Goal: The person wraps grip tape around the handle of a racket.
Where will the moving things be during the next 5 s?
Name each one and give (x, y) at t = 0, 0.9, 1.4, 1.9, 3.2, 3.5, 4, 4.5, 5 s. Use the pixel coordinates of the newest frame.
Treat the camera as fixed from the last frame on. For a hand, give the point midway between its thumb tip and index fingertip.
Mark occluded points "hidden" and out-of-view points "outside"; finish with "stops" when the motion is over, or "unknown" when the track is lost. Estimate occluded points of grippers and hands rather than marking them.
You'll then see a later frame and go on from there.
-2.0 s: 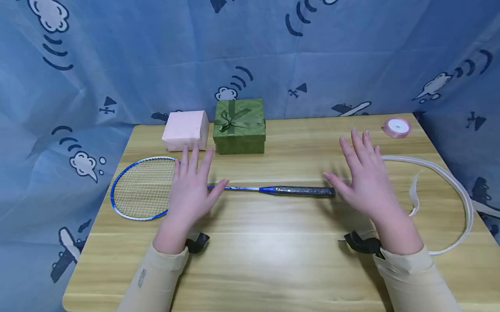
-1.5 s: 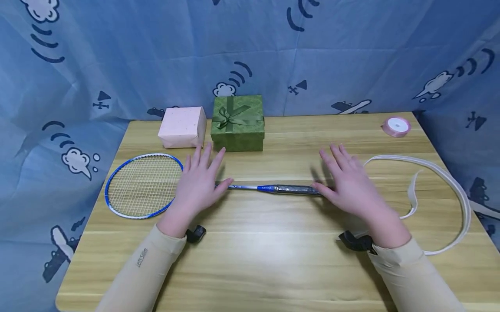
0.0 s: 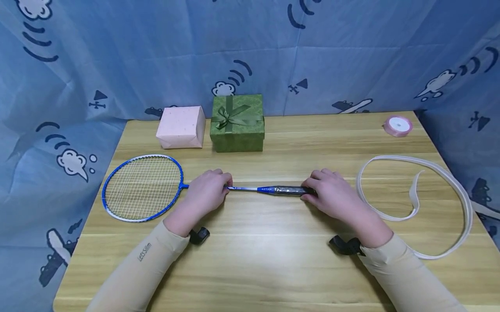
blue and white badminton racket: (233, 188) (232, 180) (235, 178) (234, 179) (220, 186) (217, 188) (217, 187) (213, 183) (210, 180)
white grip tape strip: (460, 190) (460, 190) (460, 190) (460, 190) (460, 190) (460, 190) (460, 190) (471, 193) (450, 190)
left hand: (237, 189) (237, 179) (237, 176) (237, 176) (291, 186) (288, 185) (286, 182) (285, 182) (284, 178)
right hand: (310, 192) (319, 183) (328, 179) (329, 179) (354, 183) (399, 199) (369, 247) (358, 246) (339, 224)

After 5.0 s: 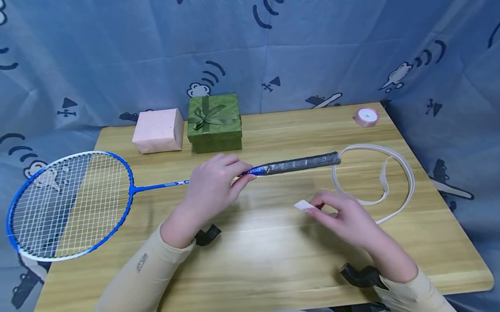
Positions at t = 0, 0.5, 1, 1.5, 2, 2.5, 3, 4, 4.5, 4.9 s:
white grip tape strip: (409, 173) (391, 182) (387, 182) (386, 182) (385, 183) (385, 183) (385, 186) (383, 186) stops
left hand: (262, 174) (263, 173) (267, 176) (273, 170) (266, 174) (264, 173) (265, 180) (270, 181) (270, 180) (270, 175)
right hand: (315, 213) (289, 192) (280, 186) (279, 186) (280, 186) (279, 186) (283, 179) stops

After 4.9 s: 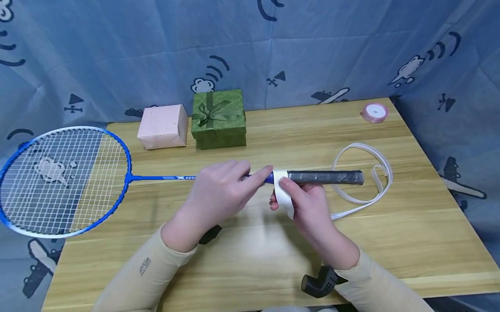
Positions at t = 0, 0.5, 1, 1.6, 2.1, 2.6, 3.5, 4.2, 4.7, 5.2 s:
blue and white badminton racket: (189, 178) (189, 179) (188, 180) (185, 183) stops
left hand: (273, 173) (274, 175) (273, 176) (271, 175) (270, 178) (271, 178) (276, 175) (277, 182) (269, 179) (266, 177)
right hand: (288, 179) (287, 178) (286, 178) (276, 194) (274, 192) (275, 190) (276, 187) (278, 183) (283, 181) (283, 180)

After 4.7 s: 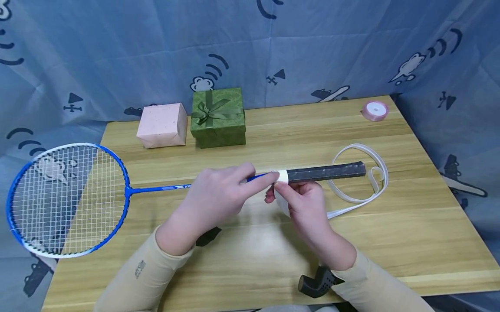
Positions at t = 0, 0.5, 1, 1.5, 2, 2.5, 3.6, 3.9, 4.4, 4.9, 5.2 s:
blue and white badminton racket: (186, 186) (186, 185) (186, 185) (185, 185) (226, 175) (205, 181) (193, 181) (193, 180) (193, 185) stops
white grip tape strip: (383, 188) (381, 188) (381, 187) (379, 189) (378, 191) (380, 193) (370, 192) (371, 192) (369, 193) stops
left hand: (268, 177) (265, 175) (267, 179) (266, 177) (228, 171) (197, 175) (189, 179) (189, 177) (195, 180) stops
right hand: (282, 180) (282, 178) (283, 181) (284, 181) (302, 176) (301, 177) (286, 177) (285, 179) stops

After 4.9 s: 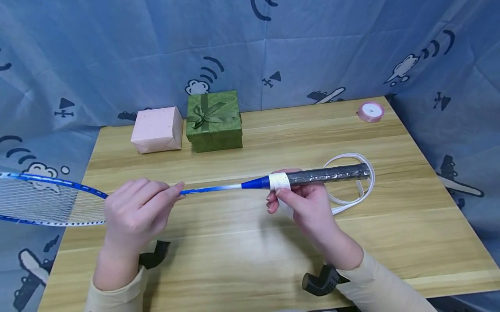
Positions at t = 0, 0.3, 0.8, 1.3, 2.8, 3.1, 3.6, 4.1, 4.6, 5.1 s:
white grip tape strip: (366, 195) (366, 195) (364, 195) (363, 196) (361, 197) (360, 197) (359, 198) (358, 198) stops
left hand: (191, 188) (193, 187) (195, 191) (194, 186) (199, 188) (198, 185) (199, 189) stops

